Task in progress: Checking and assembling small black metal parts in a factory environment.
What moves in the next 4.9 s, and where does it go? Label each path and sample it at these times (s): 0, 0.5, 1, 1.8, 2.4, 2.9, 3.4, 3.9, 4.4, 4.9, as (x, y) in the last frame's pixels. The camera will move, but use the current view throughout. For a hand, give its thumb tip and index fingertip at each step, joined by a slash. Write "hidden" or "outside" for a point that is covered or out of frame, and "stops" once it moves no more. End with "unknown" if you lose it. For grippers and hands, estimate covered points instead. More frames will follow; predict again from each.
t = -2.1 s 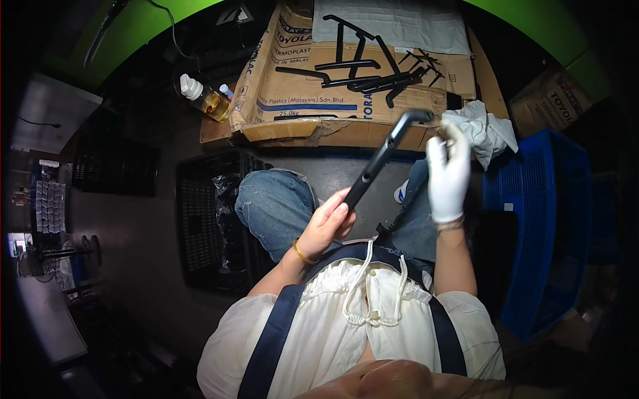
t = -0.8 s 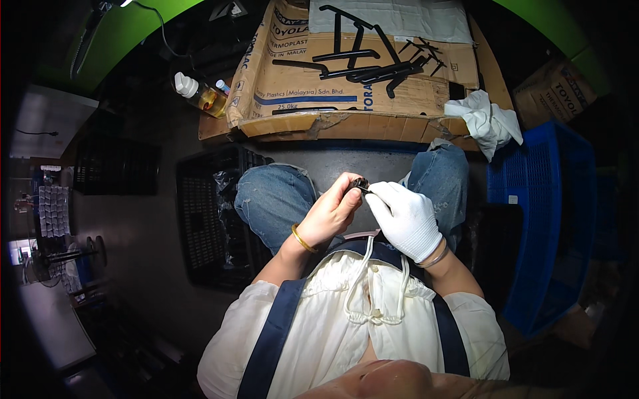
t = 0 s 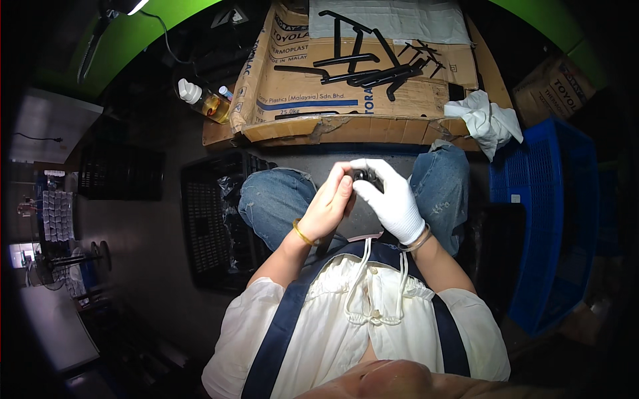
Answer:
black bent handle bar: (359, 177) (353, 191) (347, 182) (346, 182) (347, 187) (362, 193) (346, 184) (346, 188) (345, 182) (333, 177)
small trimming knife: (373, 180) (371, 195) (350, 201) (368, 179) hidden hidden (364, 199) (361, 200) (366, 200) hidden
left hand: (351, 178)/(359, 174) (351, 193)/(357, 192) (343, 202)/(347, 198) (324, 201)/(340, 200) (305, 170)/(333, 193) (308, 156)/(334, 185) (331, 180)/(346, 183) (336, 183)/(346, 186) (332, 181)/(346, 185) (311, 161)/(330, 174)
right hand: (357, 184)/(357, 165) (358, 199)/(355, 185) (357, 207)/(359, 206) (370, 186)/(368, 184) (368, 182)/(366, 187) (380, 211)/(383, 195) (370, 207)/(368, 196) (365, 209)/(365, 199) (371, 207)/(369, 199) (353, 242)/(345, 219)

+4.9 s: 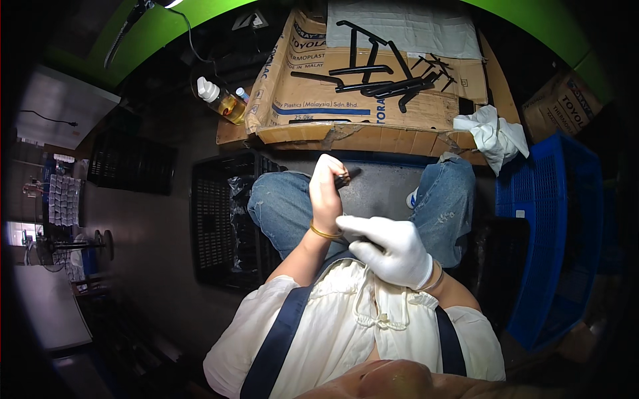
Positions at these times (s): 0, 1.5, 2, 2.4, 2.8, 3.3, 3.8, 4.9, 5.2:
black bent handle bar: (341, 180) (392, 201) (511, 218) (516, 229) hidden hidden hidden hidden hidden
left hand: (322, 163)/(339, 177) (378, 146)/(396, 160) (450, 210)/(458, 213) (434, 209)/(442, 213) (429, 209)/(433, 218) (432, 215)/(435, 228) (422, 215)/(427, 227) (402, 197)/(401, 214) (404, 198)/(403, 214)
right hand: (358, 242)/(351, 219) (387, 241)/(401, 244) (498, 221)/(488, 225) (510, 228)/(500, 233) (458, 269)/(455, 276) (434, 256)/(435, 264) (435, 246)/(438, 257) (450, 260)/(450, 272) (435, 255)/(432, 264)

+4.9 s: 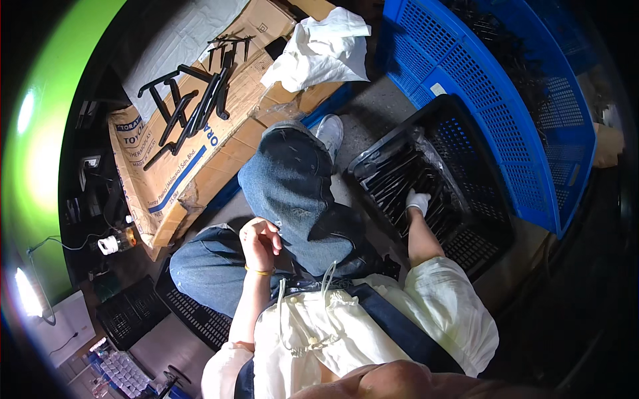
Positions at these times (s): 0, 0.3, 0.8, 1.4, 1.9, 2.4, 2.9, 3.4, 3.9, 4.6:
black bent handle bar: hidden hidden hidden (216, 99) (217, 127) (158, 146) (176, 222) (164, 214) (166, 215) (173, 220)
bunch of black handle bars: (206, 105) (206, 105) (206, 105) (215, 96) (208, 136) (150, 199) stops
small trimming knife: hidden hidden (406, 180) (242, 149) (242, 151) (228, 158) (191, 148) (214, 211) (187, 265) (190, 268)
left hand: (257, 218)/(273, 231) (258, 219)/(276, 229) (258, 200)/(272, 202) (217, 123)/(203, 110) (220, 155)/(210, 143) (170, 176)/(173, 177) (151, 250)/(168, 231) (190, 226)/(189, 208) (168, 260)/(185, 235) (167, 263)/(192, 239)
right hand: (408, 188)/(419, 196) (392, 192)/(398, 199) (402, 144)/(397, 140) (244, 163)/(238, 160) (244, 161)/(241, 161) (230, 163)/(229, 161) (183, 160)/(188, 165) (219, 224)/(221, 224) (190, 267)/(195, 264) (193, 272)/(201, 267)

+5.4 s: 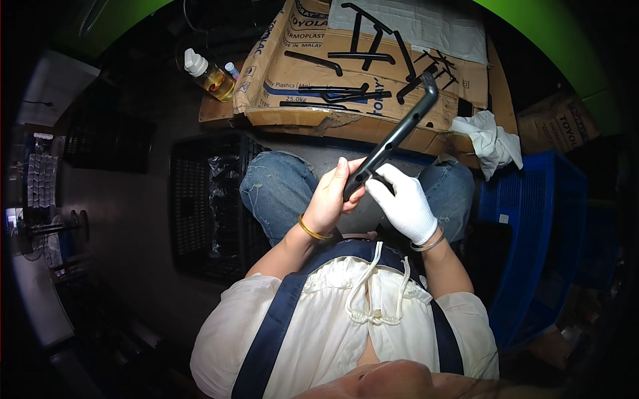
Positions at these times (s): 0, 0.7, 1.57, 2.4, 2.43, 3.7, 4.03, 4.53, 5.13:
black bent handle bar: (390, 143) (385, 132) (372, 130) (383, 189) (380, 191) (361, 190) (357, 169) (341, 184) (339, 175)
small trimming knife: (382, 182) (391, 157) (364, 183) hidden hidden hidden (386, 181) (367, 187) (343, 195)
left hand: (343, 158)/(370, 159) (368, 178)/(374, 169) (359, 182)/(355, 154) (352, 195)/(372, 210) (353, 199)/(373, 214) (362, 195)/(365, 193) (351, 169)/(361, 168) (338, 188)/(348, 188) (341, 199)/(336, 191)
right hand: (365, 185)/(371, 179) (379, 160)/(368, 156) (368, 190)/(374, 194) (425, 143)/(420, 140) (418, 145)/(413, 144) (388, 186)/(388, 185) (366, 183)/(375, 165) (362, 192)/(359, 185) (353, 214)/(352, 204)

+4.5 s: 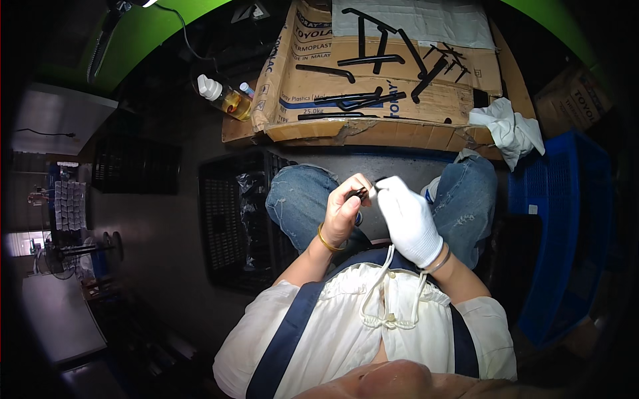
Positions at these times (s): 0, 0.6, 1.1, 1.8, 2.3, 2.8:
black bent handle bar: (359, 193) (356, 184) (355, 187) (355, 202) (362, 211) (294, 190)
small trimming knife: (385, 194) (362, 204) (363, 201) hidden hidden hidden
left hand: (356, 197)/(368, 196) (360, 207)/(356, 200) (362, 203)/(356, 200) (305, 162)/(330, 183) (327, 145)/(349, 167) (269, 167)/(286, 163)
right hand: (379, 199)/(376, 192) (373, 222)/(371, 212) (374, 210)/(371, 206) (371, 185)/(373, 190) (373, 256)/(386, 247) (408, 224)/(404, 221)

